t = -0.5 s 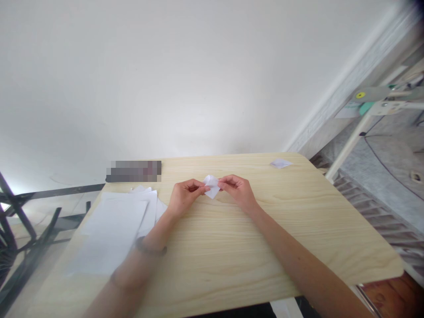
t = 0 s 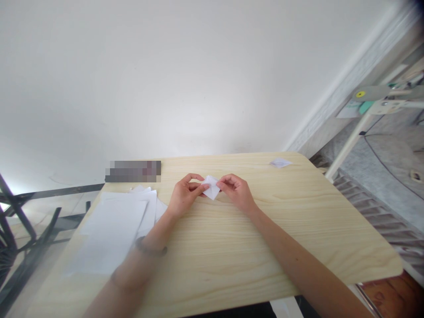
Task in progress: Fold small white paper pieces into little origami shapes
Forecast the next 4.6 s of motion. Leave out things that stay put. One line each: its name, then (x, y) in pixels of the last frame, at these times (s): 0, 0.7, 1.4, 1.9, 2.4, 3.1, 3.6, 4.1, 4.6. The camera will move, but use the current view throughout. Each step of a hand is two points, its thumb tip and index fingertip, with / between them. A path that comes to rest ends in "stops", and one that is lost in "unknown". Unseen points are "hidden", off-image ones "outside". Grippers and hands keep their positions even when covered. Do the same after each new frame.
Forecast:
folded white origami paper: (211, 187) (211, 190) (210, 195) (208, 198) (210, 190) (207, 193) (209, 186) (204, 195) (208, 191)
left hand: (207, 187)/(205, 181) (209, 189)/(210, 186) (211, 193)/(211, 190) (209, 188)/(211, 192) (208, 187)/(214, 187) (207, 186)/(210, 187) (205, 183)/(211, 184) (209, 188)/(210, 192) (207, 185)/(207, 193)
right hand: (219, 184)/(221, 185) (217, 187)/(217, 185) (214, 191)/(214, 194) (216, 191)/(217, 201) (219, 185)/(222, 197) (216, 190)/(223, 203) (219, 185)/(222, 198) (213, 200)/(216, 208) (216, 189)/(220, 200)

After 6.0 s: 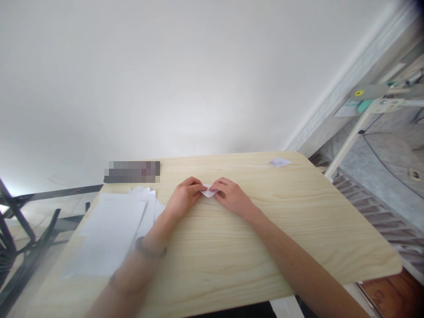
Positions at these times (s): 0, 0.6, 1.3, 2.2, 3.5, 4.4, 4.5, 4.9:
folded white origami paper: (208, 192) (209, 185) (208, 182) (208, 182) (208, 191) (210, 184) stops
left hand: (204, 191)/(209, 190) (202, 187)/(205, 186) (203, 190)/(203, 184) (205, 184)/(200, 180) (208, 187)/(210, 191) stops
right hand: (216, 192)/(209, 192) (218, 185)/(213, 186) (216, 189)/(213, 185) (216, 183)/(217, 178) (213, 193)/(214, 199) (216, 188)/(218, 198) (218, 185)/(219, 198) (219, 184)/(222, 199)

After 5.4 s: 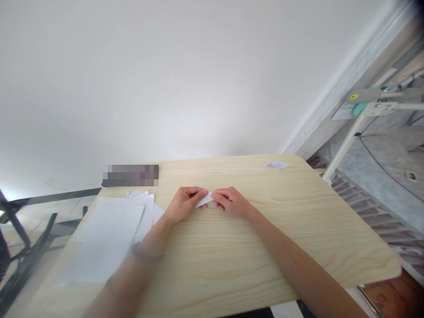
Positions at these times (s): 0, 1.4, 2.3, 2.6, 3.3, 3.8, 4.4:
folded white origami paper: (206, 199) (204, 188) (205, 188) (204, 187) (204, 189) stops
left hand: (208, 193)/(210, 200) (205, 192)/(206, 180) (207, 194)/(206, 194) (206, 191)/(205, 192) (203, 187)/(208, 183) (205, 191)/(209, 185) (203, 194)/(201, 192)
right hand: (214, 196)/(220, 209) (211, 197)/(205, 185) (212, 192)/(210, 192) (212, 192)/(210, 192) (206, 201)/(207, 195) (210, 195)/(210, 191) (211, 196)/(207, 196)

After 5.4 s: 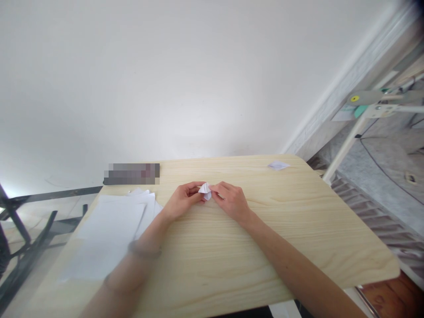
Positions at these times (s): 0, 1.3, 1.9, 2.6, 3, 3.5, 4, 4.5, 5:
left hand: (206, 195)/(210, 186) (207, 190)/(208, 190) (211, 195)/(208, 191) (212, 194)/(213, 195) (213, 198)/(212, 192) (210, 192)/(211, 193) (209, 189)/(210, 190) (194, 178)/(196, 180) (207, 196)/(209, 192)
right hand: (213, 192)/(209, 191) (214, 189)/(212, 193) (214, 188)/(211, 190) (214, 190)/(212, 192) (214, 188)/(212, 189) (213, 190)/(210, 191) (214, 188)/(212, 188) (221, 181)/(219, 181) (221, 183)/(218, 184)

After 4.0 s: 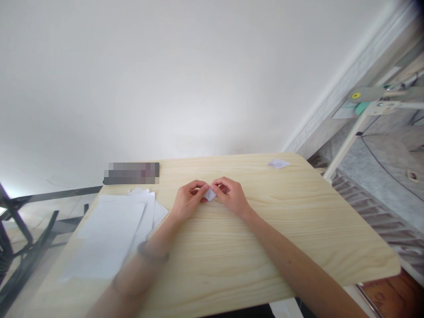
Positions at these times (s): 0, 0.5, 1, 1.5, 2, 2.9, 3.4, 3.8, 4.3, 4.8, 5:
folded white origami paper: (210, 193) (206, 182) (208, 184) (206, 187) stops
left hand: (209, 188)/(210, 189) (194, 177)/(195, 180) (206, 195)/(209, 191) (205, 192)/(205, 190) (205, 191)/(205, 189) (205, 192)/(208, 187) (204, 192)/(207, 189) (206, 194)/(209, 191) (204, 193)/(207, 192) (203, 189)/(205, 186) (202, 187)/(203, 186)
right hand: (213, 188)/(212, 188) (221, 180)/(218, 180) (221, 182)/(217, 183) (218, 191)/(210, 188) (214, 189)/(211, 189) (217, 187)/(213, 186) (214, 192)/(210, 189) (214, 192)/(210, 192) (213, 191)/(212, 191) (216, 188)/(215, 188) (215, 188)/(214, 189)

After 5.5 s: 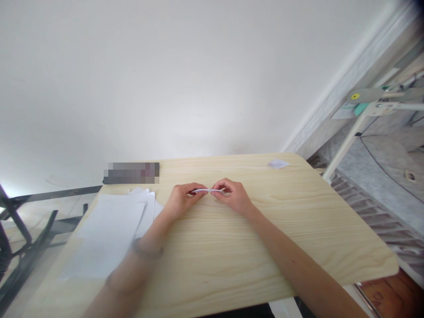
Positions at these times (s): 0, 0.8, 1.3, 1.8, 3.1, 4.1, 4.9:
left hand: (206, 193)/(207, 191) (206, 190)/(207, 191) (199, 185)/(203, 183) (205, 193)/(206, 187) (201, 185)/(202, 183) (204, 191)/(202, 184) (201, 194)/(206, 194)
right hand: (215, 194)/(215, 191) (216, 187)/(213, 189) (221, 183)/(214, 182) (216, 192)/(212, 188) (220, 182)/(216, 178) (219, 185)/(220, 178) (219, 189)/(216, 191)

